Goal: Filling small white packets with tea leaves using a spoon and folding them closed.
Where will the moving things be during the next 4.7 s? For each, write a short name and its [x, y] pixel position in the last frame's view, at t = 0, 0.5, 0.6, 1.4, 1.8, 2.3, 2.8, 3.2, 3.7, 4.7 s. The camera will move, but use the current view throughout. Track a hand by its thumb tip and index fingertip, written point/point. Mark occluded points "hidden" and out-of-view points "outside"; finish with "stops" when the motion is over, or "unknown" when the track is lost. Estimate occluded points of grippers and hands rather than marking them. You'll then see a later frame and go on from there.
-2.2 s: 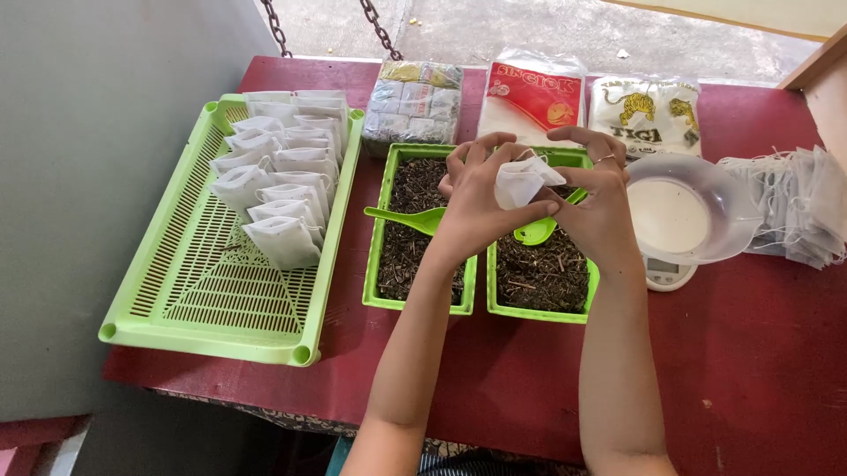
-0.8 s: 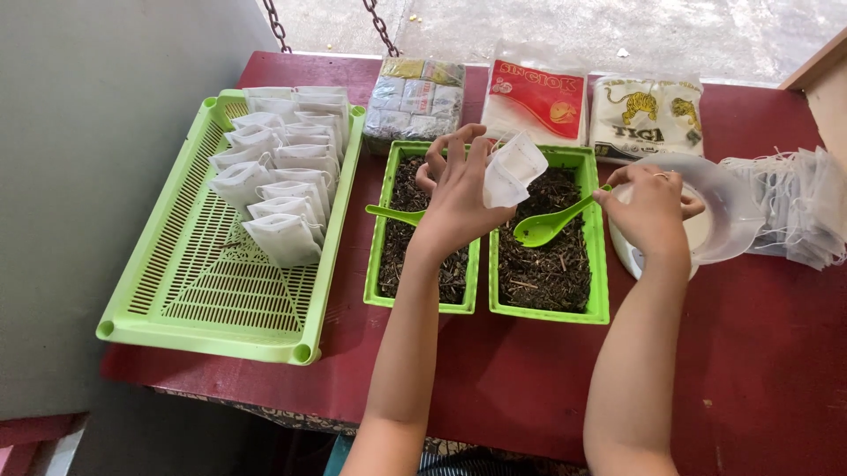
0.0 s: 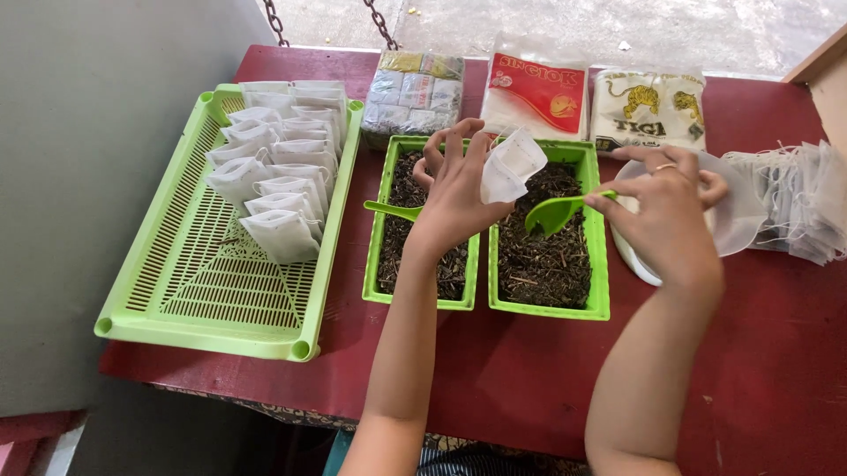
green plastic spoon: [566, 208] [546, 235] [549, 229] [559, 212] [578, 152] [555, 198] [571, 167] [554, 212] [557, 184] [582, 178]
left hand: [509, 208]/[499, 148] [508, 208]/[499, 148] [507, 208]/[499, 149] [509, 205]/[499, 145] [510, 203]/[498, 143] [508, 204]/[497, 147] [510, 202]/[498, 151] [510, 205]/[497, 154] [505, 199]/[496, 163] [492, 205]/[480, 165]
right hand: [584, 200]/[593, 191] [560, 217]/[564, 222] [562, 210]/[570, 212] [576, 196]/[584, 198] [591, 156]/[604, 154] [572, 202]/[576, 202] [583, 178]/[590, 178] [569, 211]/[568, 220] [567, 182]/[573, 179] [612, 168]/[616, 166]

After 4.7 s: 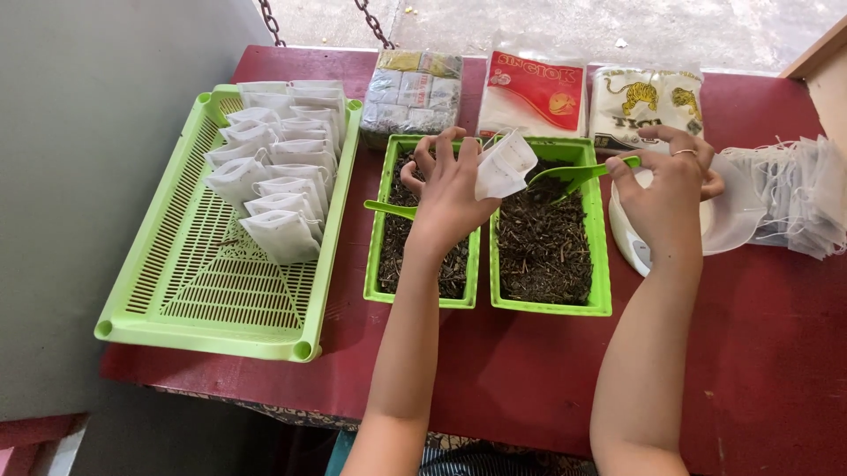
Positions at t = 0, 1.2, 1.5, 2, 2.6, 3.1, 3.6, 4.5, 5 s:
white drawstring tea bag: [504, 165] [506, 168] [508, 170] [510, 183] [518, 182] [509, 164] [497, 158] [515, 153] [515, 145]
green plastic spoon: [582, 175] [567, 193] [584, 182] [612, 161] [585, 150] [612, 127] [567, 182] [560, 196] [560, 196]
left hand: [493, 203]/[480, 162] [493, 198]/[481, 168] [499, 201]/[480, 169] [504, 223]/[483, 186] [532, 215]/[501, 181] [521, 200]/[489, 166] [511, 191]/[479, 153] [550, 179]/[504, 156] [548, 168]/[497, 156]
right hand: [611, 164]/[615, 162] [589, 178]/[596, 183] [618, 167]/[623, 169] [667, 145]/[669, 158] [629, 152]/[621, 155] [670, 144]/[670, 143] [591, 167]/[606, 171] [518, 218]/[533, 179] [531, 201]/[532, 191]

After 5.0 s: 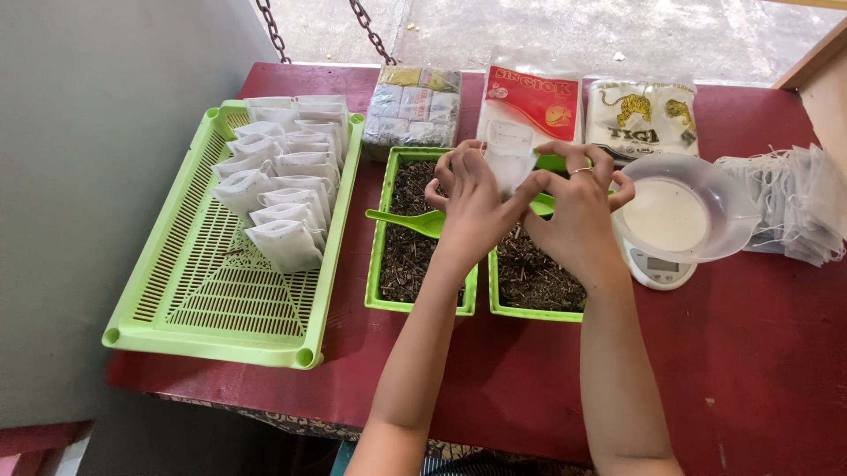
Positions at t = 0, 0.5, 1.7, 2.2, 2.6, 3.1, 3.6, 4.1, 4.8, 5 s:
white drawstring tea bag: [511, 156] [546, 148] [529, 146] [543, 146] [536, 152] [541, 161] [549, 152] [560, 150] [569, 155] [570, 153]
left hand: [543, 178]/[494, 167] [524, 196]/[516, 169] [540, 188]/[522, 173] [537, 203]/[523, 182] [539, 202]/[524, 184] [533, 182]/[521, 181] [536, 192]/[523, 180] [544, 203]/[532, 177] [536, 195]/[529, 184] [535, 191]/[529, 176]
right hand: [528, 210]/[529, 201] [560, 177]/[559, 160] [549, 184]/[552, 169] [556, 179]/[557, 163] [545, 180]/[549, 165] [550, 177]/[552, 161] [563, 171]/[564, 158] [546, 182]/[556, 168] [555, 180]/[585, 144] [556, 182]/[577, 151]

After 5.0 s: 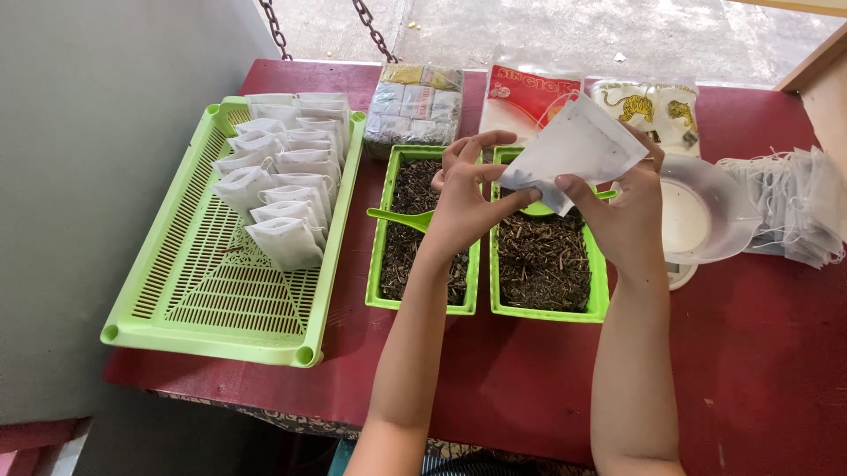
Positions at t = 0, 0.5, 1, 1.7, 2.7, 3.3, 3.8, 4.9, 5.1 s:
white drawstring tea bag: [573, 152] [554, 175] [543, 198] [556, 199] [537, 207] [544, 192] [523, 180] [510, 179] [512, 180]
left hand: [538, 190]/[531, 175] [527, 176]/[518, 175] [540, 179]/[531, 168] [544, 191]/[525, 179] [535, 186]/[529, 177] [554, 218]/[539, 148] [536, 211]/[525, 171] [529, 199]/[517, 155] [531, 204]/[514, 172]
right hand: [559, 181]/[580, 150] [539, 198]/[568, 135] [541, 194]/[558, 186] [547, 186]/[570, 182] [543, 191]/[550, 170] [553, 184]/[571, 174] [589, 171]/[565, 153] [602, 194]/[597, 193] [575, 181]/[576, 174]

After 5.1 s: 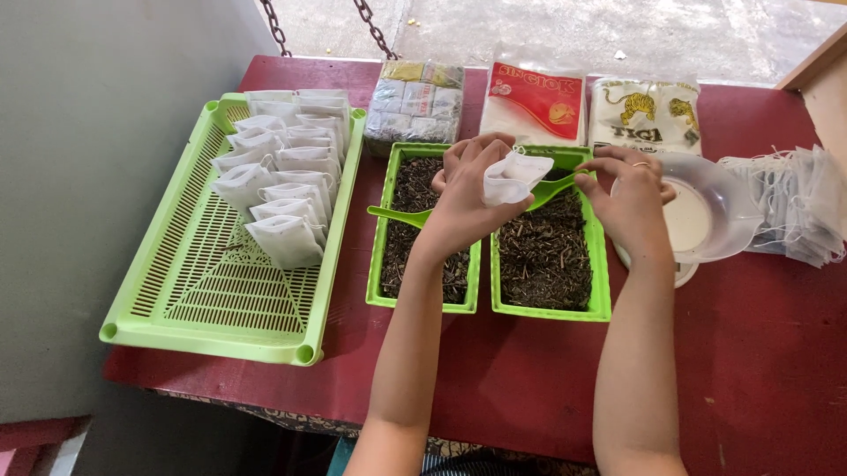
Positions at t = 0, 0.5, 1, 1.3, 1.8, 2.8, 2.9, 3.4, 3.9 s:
green plastic spoon: [556, 188] [555, 192] [578, 167] [566, 184] [567, 195] [570, 172] [571, 177] [564, 188] [567, 206]
right hand: [577, 178]/[577, 172] [570, 191]/[570, 186] [592, 174]/[591, 168] [583, 191]/[576, 190] [584, 191]/[578, 196] [588, 181]/[582, 175] [589, 184]/[580, 182] [585, 188]/[577, 191] [589, 193]/[586, 196]

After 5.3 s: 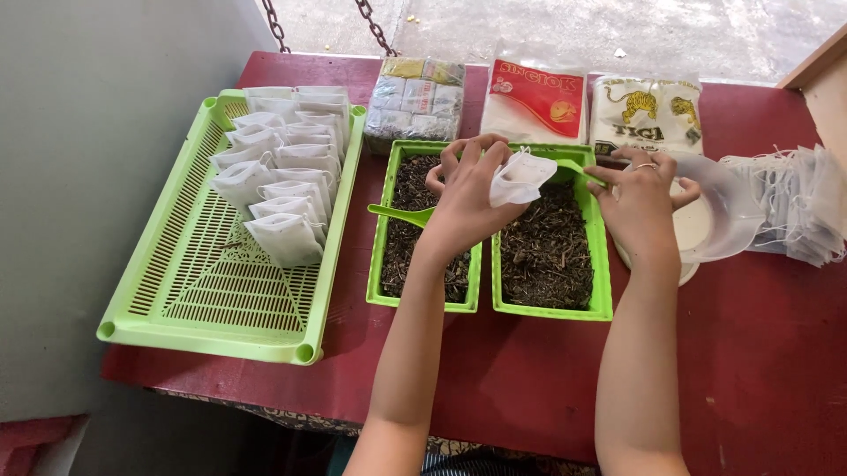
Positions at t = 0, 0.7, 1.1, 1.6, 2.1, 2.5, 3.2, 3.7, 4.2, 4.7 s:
white drawstring tea bag: [520, 177] [521, 179] [519, 178] [515, 185] [527, 191] [520, 173] [510, 161] [519, 161] [551, 144] [564, 128]
green plastic spoon: [573, 168] [571, 204] [591, 197] [617, 176] [585, 169] [580, 143] [566, 204] stops
left hand: [524, 202]/[511, 174] [525, 204]/[509, 177] [517, 201]/[505, 174] [506, 215]/[493, 176] [527, 218]/[514, 182] [522, 199]/[503, 166] [521, 191]/[494, 153] [544, 186]/[520, 148] [539, 194]/[527, 175] [522, 181]/[520, 171]
right hand: [590, 181]/[583, 179] [594, 196]/[592, 198] [622, 183]/[617, 187] [680, 168]/[668, 168] [625, 168]/[618, 171] [622, 173]/[612, 151] [600, 189]/[608, 182] [532, 194]/[543, 176] [562, 174]/[565, 166] [566, 178]/[577, 155]

